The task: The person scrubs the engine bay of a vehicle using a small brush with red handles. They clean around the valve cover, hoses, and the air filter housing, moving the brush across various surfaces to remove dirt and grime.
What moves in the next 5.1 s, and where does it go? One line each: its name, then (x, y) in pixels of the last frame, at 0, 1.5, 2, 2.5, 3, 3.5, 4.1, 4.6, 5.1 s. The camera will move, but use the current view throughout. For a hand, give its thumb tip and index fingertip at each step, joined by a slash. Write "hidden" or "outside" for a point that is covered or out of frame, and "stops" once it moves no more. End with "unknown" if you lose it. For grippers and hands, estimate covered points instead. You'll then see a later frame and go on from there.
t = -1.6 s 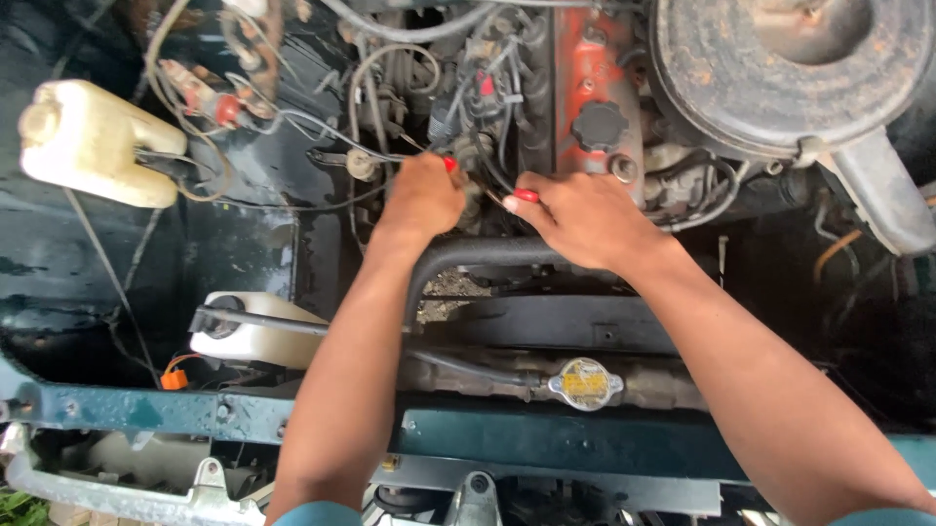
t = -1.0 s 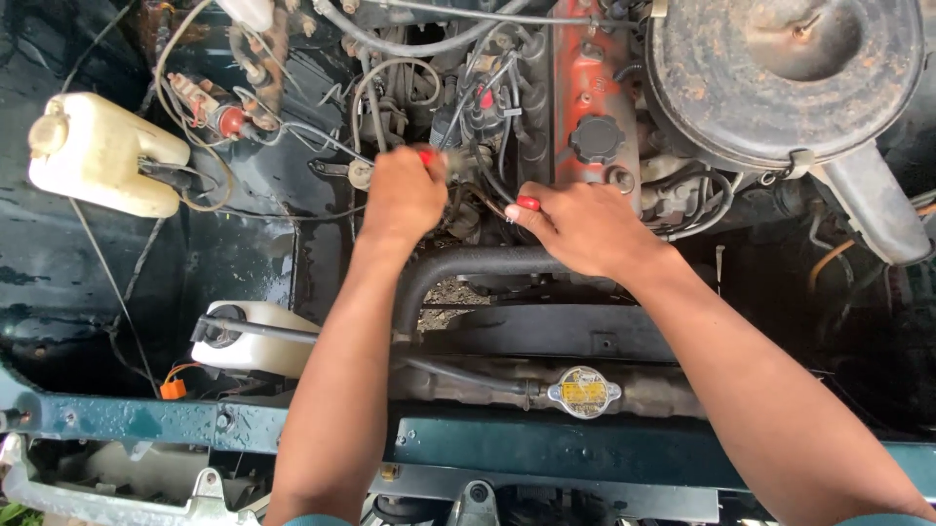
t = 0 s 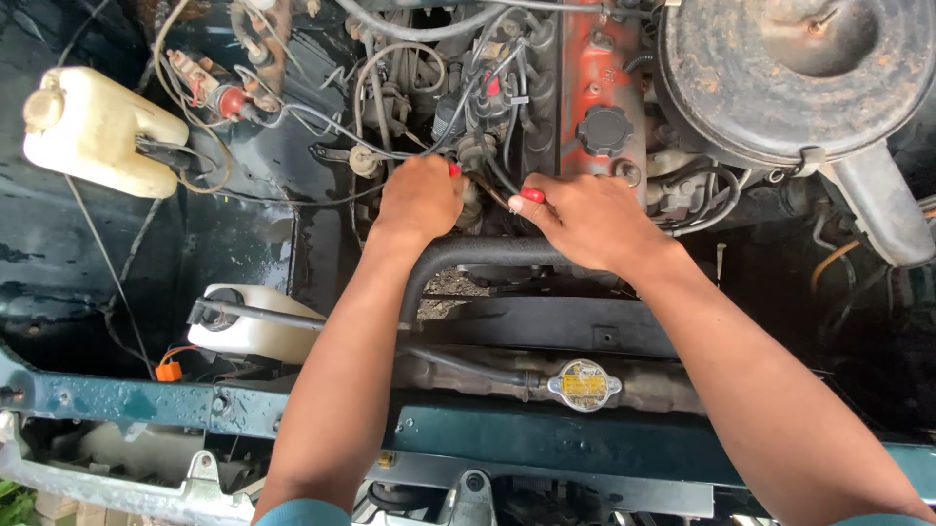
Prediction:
red-handled brush with pale bristles: (456, 178) (339, 253) (375, 265) (373, 269) (415, 282) (536, 114) (546, 129) (560, 117) (572, 125)
red-handled brush with dark head: (521, 197) (513, 192) (513, 195) (514, 193) (516, 193) (619, 136) (607, 153) (609, 152) (641, 187)
left hand: (455, 181)/(440, 191) (353, 278)/(353, 237) (396, 287)/(395, 250) (396, 289)/(391, 248) (437, 314)/(437, 267) (569, 98)/(544, 106) (560, 132)/(543, 135) (573, 127)/(567, 106) (585, 136)/(582, 117)
right hand: (521, 191)/(541, 215) (512, 196)/(526, 203) (511, 196)/(526, 206) (510, 195)/(528, 206) (512, 191)/(532, 210) (608, 117)/(599, 151) (581, 158)/(587, 163) (584, 153)/(589, 158) (619, 175)/(616, 167)

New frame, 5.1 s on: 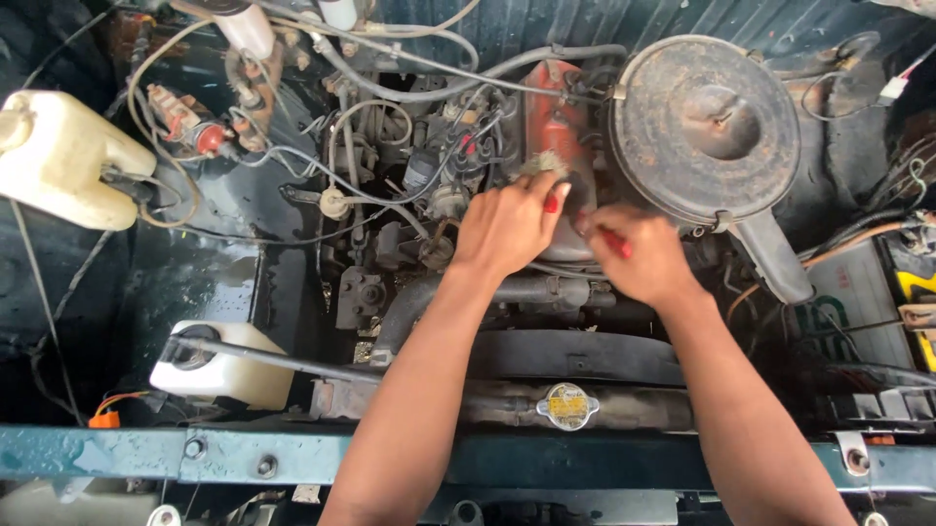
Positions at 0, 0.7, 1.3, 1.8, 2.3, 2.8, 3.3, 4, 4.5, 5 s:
red-handled brush with pale bristles: (550, 184) (541, 184) (543, 222) (569, 229) (563, 231) (516, 189) (534, 196) (545, 200) stops
red-handled brush with dark head: (604, 237) (598, 249) (622, 228) (612, 205) (643, 203) (617, 214) (615, 219) (634, 227) (627, 215) (626, 220)
left hand: (563, 193)/(555, 178) (553, 195)/(547, 186) (538, 224)/(540, 230) (570, 233)/(566, 249) (566, 242)/(573, 243) (525, 194)/(527, 198) (542, 201)/(538, 203) (551, 209)/(547, 200) stops
right hand: (587, 226)/(582, 220) (592, 255)/(591, 253) (603, 230)/(596, 217) (595, 205)/(591, 194) (631, 177)/(613, 202) (609, 196)/(594, 211) (603, 193)/(587, 219) (612, 212)/(622, 249) (612, 196)/(604, 232) (613, 212)/(609, 217)

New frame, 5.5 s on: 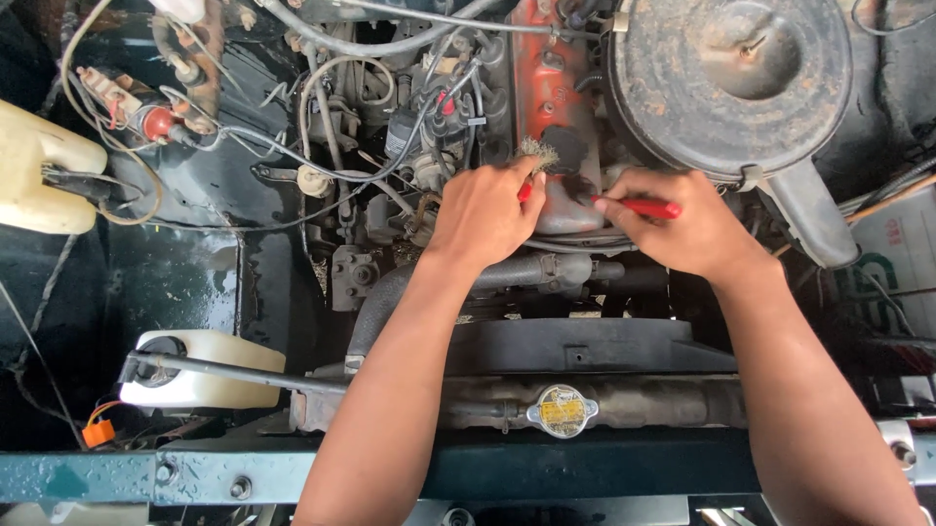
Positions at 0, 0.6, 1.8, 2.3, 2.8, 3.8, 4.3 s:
red-handled brush with pale bristles: (531, 174) (531, 175) (532, 176) (533, 176) (533, 176) (532, 176) (532, 193)
red-handled brush with dark head: (622, 205) (628, 202) (637, 187) (638, 186) (632, 182) (637, 188) (646, 196)
left hand: (540, 182)/(538, 168) (544, 182)/(540, 171) (543, 185)/(539, 174) (544, 185)/(538, 174) (545, 183)/(541, 173) (544, 184)/(541, 174) (555, 164)/(516, 221)
right hand: (603, 207)/(606, 207) (598, 188)/(620, 206) (611, 155)/(615, 194) (609, 157)/(621, 194) (612, 154)/(600, 188) (605, 183)/(644, 212) (619, 171)/(617, 220)

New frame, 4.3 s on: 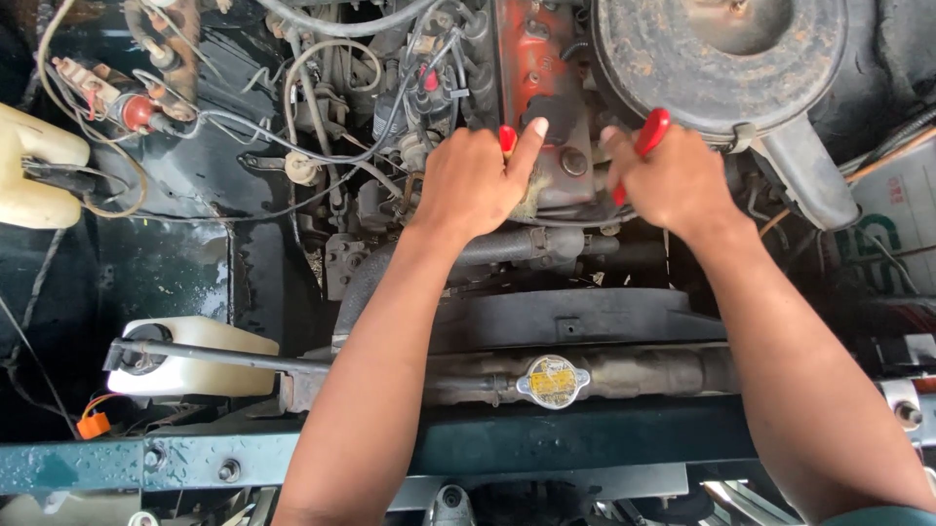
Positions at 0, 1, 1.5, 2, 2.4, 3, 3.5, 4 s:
red-handled brush with dark head: (635, 164) (597, 184) (587, 197) (583, 204) (581, 209) stops
left hand: (538, 131)/(502, 195) (539, 147)/(515, 210) (534, 133)/(495, 197) (542, 136)/(498, 195) (540, 134)/(499, 194) (543, 140)/(499, 198) (544, 141)/(501, 198) (547, 142)/(508, 194)
right hand: (606, 139)/(607, 190) (557, 151)/(562, 203) (549, 170)/(557, 221) (543, 188)/(560, 235) (541, 198)/(559, 241) (539, 209)/(556, 253) (551, 201)/(565, 243) (545, 207)/(561, 250)

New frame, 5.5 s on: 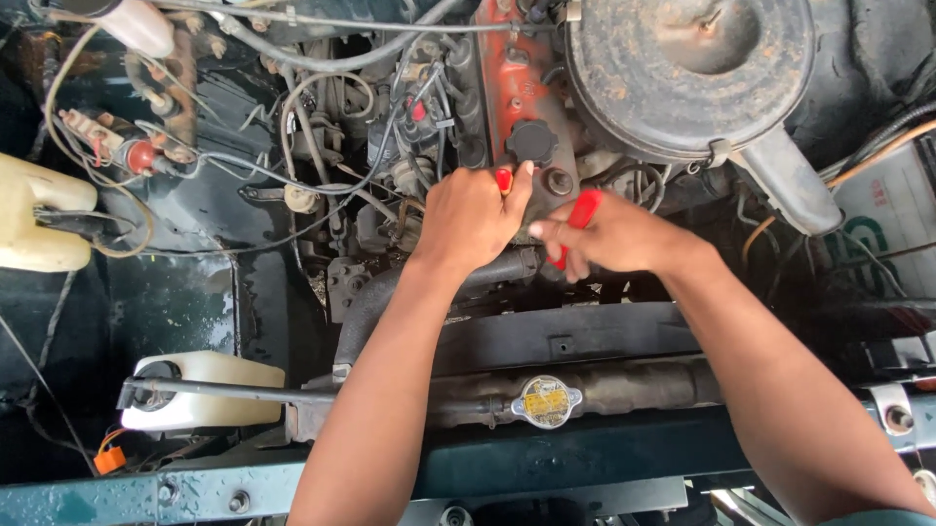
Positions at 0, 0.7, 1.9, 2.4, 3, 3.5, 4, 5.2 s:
red-handled brush with dark head: (572, 232) (601, 193) (590, 267) (592, 272) (597, 271) (587, 269) (579, 266) (574, 279)
right hand: (534, 226)/(554, 265) (564, 172)/(577, 222) (551, 252)/(596, 287) (552, 270)/(561, 284) (553, 265)/(564, 277) (551, 273)/(552, 279) (549, 279)/(584, 292) (561, 260)/(560, 260)

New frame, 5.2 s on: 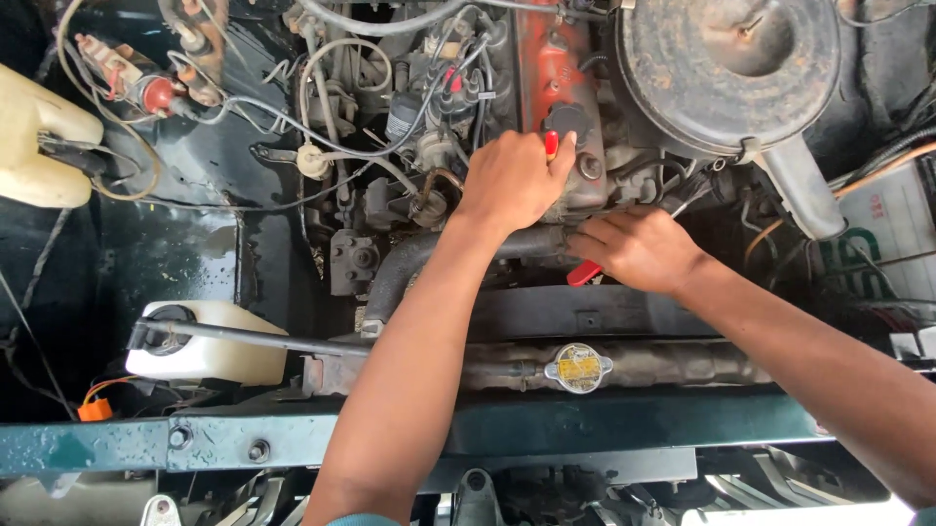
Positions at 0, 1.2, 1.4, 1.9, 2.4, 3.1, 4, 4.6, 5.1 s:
red-handled brush with pale bristles: (553, 167) (551, 172) (551, 173) (555, 172) (555, 163) (553, 145) (545, 154) (550, 147) (554, 147)
red-handled brush with dark head: (595, 263) (582, 270) (581, 266) (596, 237) (617, 161) (643, 163) (630, 163) (634, 161) (610, 180)
left hand: (574, 142)/(540, 194) (574, 146)/(539, 195) (573, 145)/(540, 196) (578, 146)/(544, 195) (583, 140)/(543, 188) (566, 121)/(544, 150) (571, 138)/(540, 161) (573, 140)/(548, 165) (574, 139)/(552, 164)
right hand: (584, 243)/(583, 244) (574, 246)/(582, 252) (577, 246)/(585, 250) (600, 238)/(593, 223) (614, 167)/(642, 188) (616, 143)/(621, 173) (605, 156)/(640, 193) (612, 152)/(639, 194) (587, 179)/(581, 206)

